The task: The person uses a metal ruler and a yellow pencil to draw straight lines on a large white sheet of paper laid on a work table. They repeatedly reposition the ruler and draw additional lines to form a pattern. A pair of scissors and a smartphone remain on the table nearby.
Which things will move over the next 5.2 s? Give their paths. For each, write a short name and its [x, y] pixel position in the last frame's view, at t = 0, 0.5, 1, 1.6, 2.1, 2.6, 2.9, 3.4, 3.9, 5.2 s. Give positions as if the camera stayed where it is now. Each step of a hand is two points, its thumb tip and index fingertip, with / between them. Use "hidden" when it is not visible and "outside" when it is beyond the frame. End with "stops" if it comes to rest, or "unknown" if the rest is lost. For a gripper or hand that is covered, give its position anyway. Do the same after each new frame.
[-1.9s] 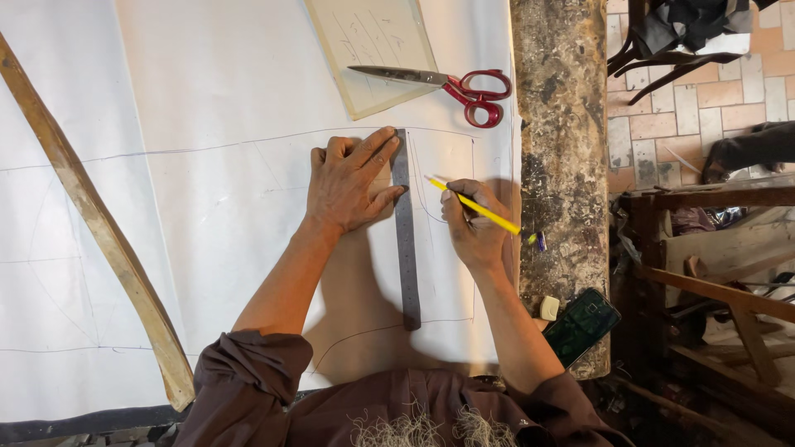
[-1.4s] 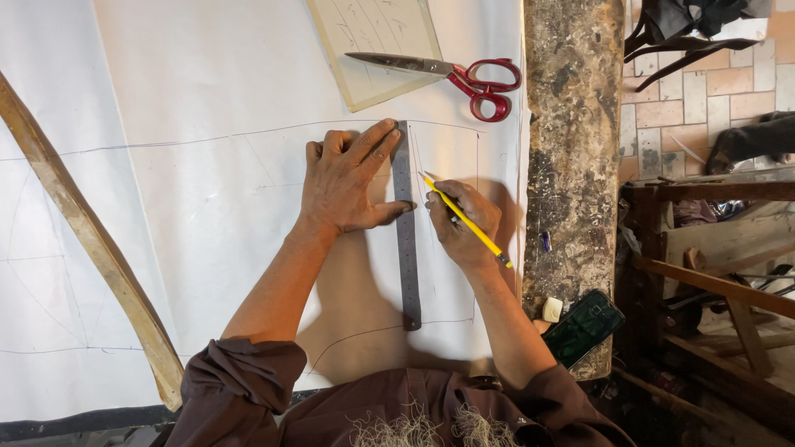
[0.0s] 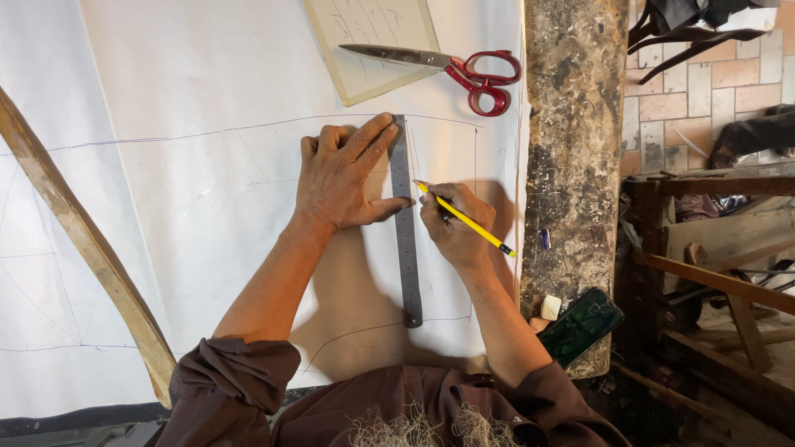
metal ruler: [405, 221] [409, 221] [416, 226] [258, 239] [246, 234] [243, 230] [243, 228] [244, 226] [250, 230] [335, 208]
yellow pencil: [466, 220] [466, 221] [484, 223] [455, 221] [327, 221] [304, 219] [299, 220] [296, 225] [299, 228] [419, 238]
left hand: [407, 214]/[387, 130] [413, 214]/[393, 131] [411, 214]/[392, 135] [260, 219]/[230, 151] [247, 218]/[220, 141] [247, 219]/[220, 142] [247, 219]/[221, 141] [249, 221]/[227, 144] [251, 221]/[229, 147] outside
right hand: [427, 194]/[433, 190] [431, 194]/[436, 190] [446, 192]/[448, 190] [436, 165]/[437, 151] [294, 183]/[295, 170] [265, 194]/[263, 189] [262, 194]/[260, 186] [263, 197]/[259, 190] [269, 197]/[262, 191] [403, 209]/[412, 197]

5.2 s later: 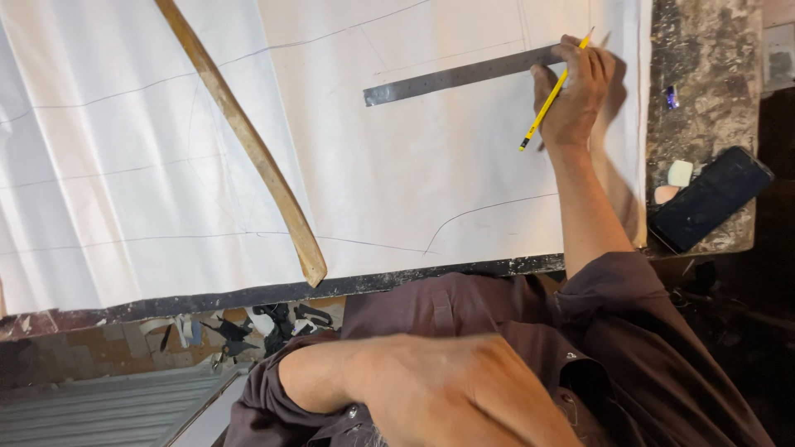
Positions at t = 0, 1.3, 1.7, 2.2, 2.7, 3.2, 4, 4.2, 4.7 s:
metal ruler: [470, 75] [460, 67] [460, 68] [461, 68] [469, 71] [462, 73] [463, 73] [477, 71] [461, 159]
yellow pencil: [555, 91] [555, 85] [554, 85] [545, 61] [414, 28] [519, 5] [474, 26] [400, 43] [555, 188]
left hand: outside/[525, 443] [428, 123]/[401, 83] [440, 123]/[413, 78] [482, 130]/[447, 65] [483, 139]/[442, 72] [487, 134]/[453, 69] [487, 137]/[448, 70] [479, 145]/[437, 75] [459, 196]/[446, 149]
right hand: [537, 66]/[552, 42] [534, 52]/[554, 33] [532, 53]/[552, 38] [527, 17]/outside [376, 61]/[388, 63] [479, 39]/[490, 38] [432, 55]/[447, 50] [374, 65]/[386, 68] [542, 165]/[538, 144]

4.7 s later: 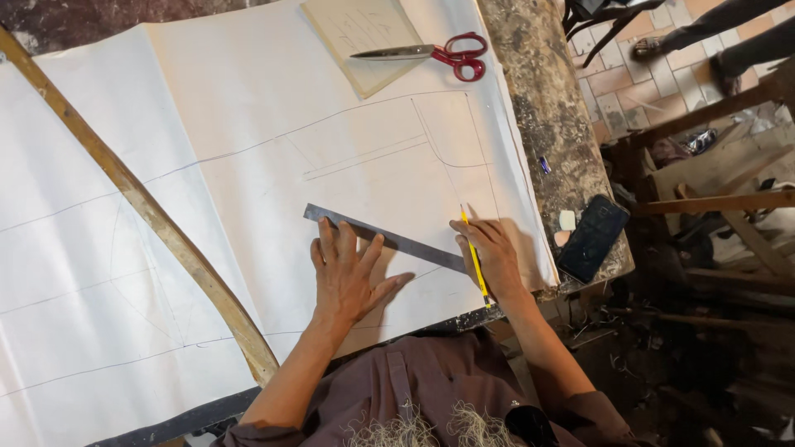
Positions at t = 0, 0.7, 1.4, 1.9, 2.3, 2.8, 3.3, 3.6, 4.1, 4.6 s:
metal ruler: [391, 241] [400, 262] stops
yellow pencil: [475, 256] [460, 245] [429, 116] [431, 120] [436, 115] [356, 138] [352, 140] [336, 143] [312, 152] [304, 157]
left hand: [395, 275]/[377, 235] [358, 253]/[348, 236] [308, 213]/[289, 197] [309, 212]/[289, 197] [309, 213]/[290, 197] [308, 212]/[291, 196] [307, 213]/[289, 196] [306, 211]/[287, 194] [308, 211]/[287, 193] [306, 210]/[282, 190]
right hand: [460, 238]/[453, 222] [455, 246]/[473, 236] [397, 126]/[396, 126] [405, 129]/[400, 126] [405, 124]/[400, 123] [335, 147]/[333, 142] [323, 154]/[323, 153] [311, 158]/[311, 157] [289, 166]/[289, 164] [282, 168]/[284, 166]

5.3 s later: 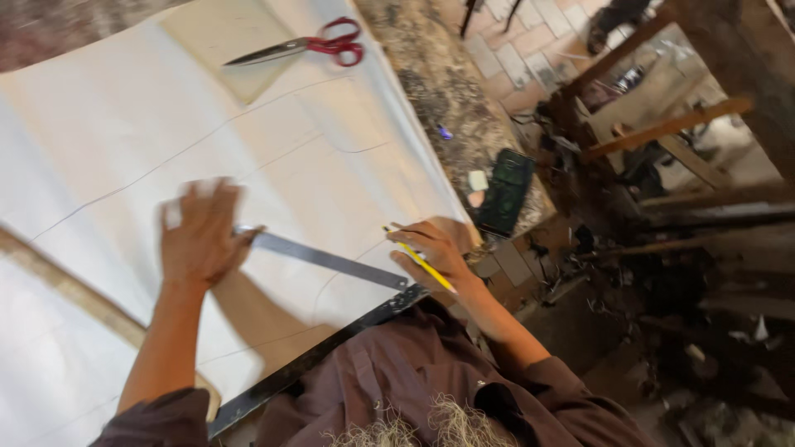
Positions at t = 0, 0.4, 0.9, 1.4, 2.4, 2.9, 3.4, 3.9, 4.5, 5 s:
metal ruler: [323, 258] [323, 258] [323, 258] [323, 258] [313, 261] [354, 206] [366, 202] stops
yellow pencil: [420, 262] [438, 256] [450, 249] [448, 251] [449, 251] [450, 246] [448, 242] [435, 201] [423, 195] [398, 192]
left hand: [259, 228]/[236, 186] [292, 218]/[251, 194] [285, 248]/[245, 233] [294, 233]/[244, 213] [303, 252]/[261, 240] [351, 190]/[316, 149] [358, 188]/[337, 143] [364, 191]/[337, 152] [365, 199]/[325, 145] [362, 204]/[324, 147]
right hand: [395, 258]/[392, 237] [411, 249]/[409, 232] [424, 246]/[419, 233] [423, 245]/[419, 232] [421, 243]/[416, 234] [422, 236]/[416, 230] [418, 234]/[414, 221] [421, 229]/[430, 192] [417, 188]/[414, 194] [373, 179]/[365, 168]

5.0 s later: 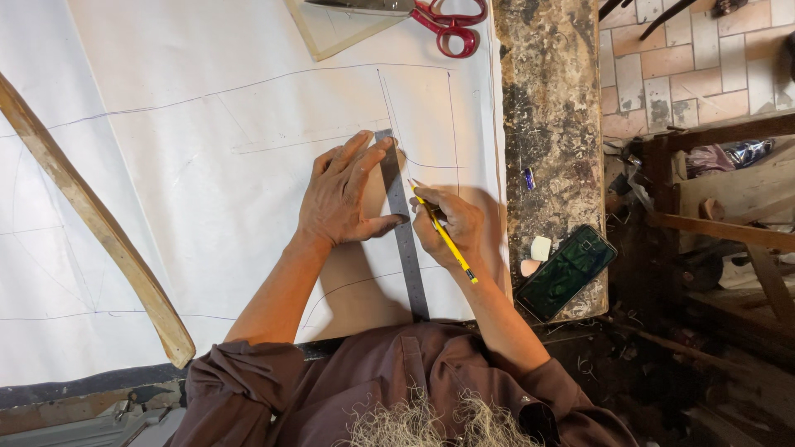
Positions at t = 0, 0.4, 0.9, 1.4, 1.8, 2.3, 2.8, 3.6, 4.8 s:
metal ruler: [402, 225] [402, 223] [403, 221] [402, 221] [403, 221] [403, 222] [403, 222] [405, 221] [446, 239]
yellow pencil: [443, 232] [443, 232] [442, 234] [441, 232] [442, 229] [439, 229] [438, 230] [436, 231] [403, 231]
right hand: [422, 206]/[418, 190] [417, 203]/[421, 195] [415, 205]/[421, 197] [416, 203]/[421, 193] [416, 200]/[418, 194] [413, 202]/[416, 193] [412, 201]/[415, 194] [413, 203]/[416, 193] [396, 217]/[404, 196]

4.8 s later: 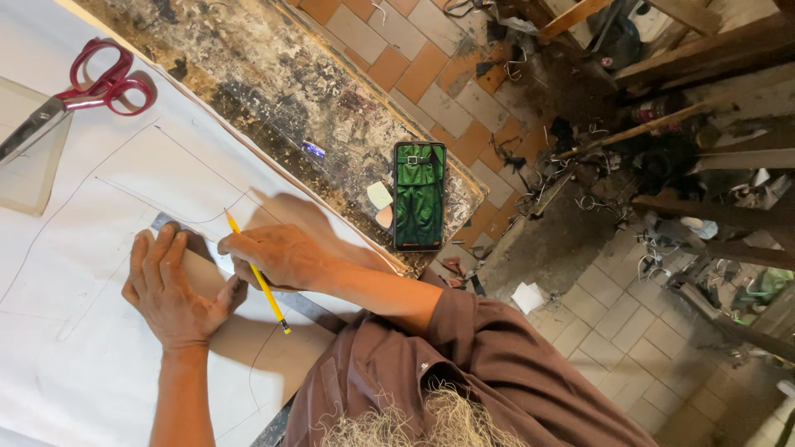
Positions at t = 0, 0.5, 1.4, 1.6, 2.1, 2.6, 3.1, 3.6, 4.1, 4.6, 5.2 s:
metal ruler: [248, 273] [250, 274] [249, 272] [249, 272] [248, 276] [190, 347] [193, 346] [190, 347] [191, 343] [151, 343] [187, 291]
yellow pencil: [257, 272] [279, 267] [270, 260] [262, 261] [271, 247] [267, 256] [263, 255] [219, 321] [215, 322] [244, 361] [275, 242]
left hand: [237, 270]/[182, 237] [242, 263]/[182, 234] [243, 264]/[178, 232] [242, 264]/[178, 232] [242, 264]/[175, 229] [180, 336]/[111, 310] [187, 339]/[121, 309] [187, 343]/[118, 312] [189, 343]/[120, 312] [135, 342]/[68, 347] [158, 349]/[137, 347]
right hand: [242, 266]/[226, 247] [232, 257]/[234, 242] [234, 253]/[222, 246] [225, 252]/[212, 246] [231, 227]/[220, 215] [212, 237]/[204, 219] [217, 237]/[212, 212] [174, 316]/[166, 310] [174, 314]/[164, 311] [239, 363]/[215, 341] [257, 213]/[246, 204]

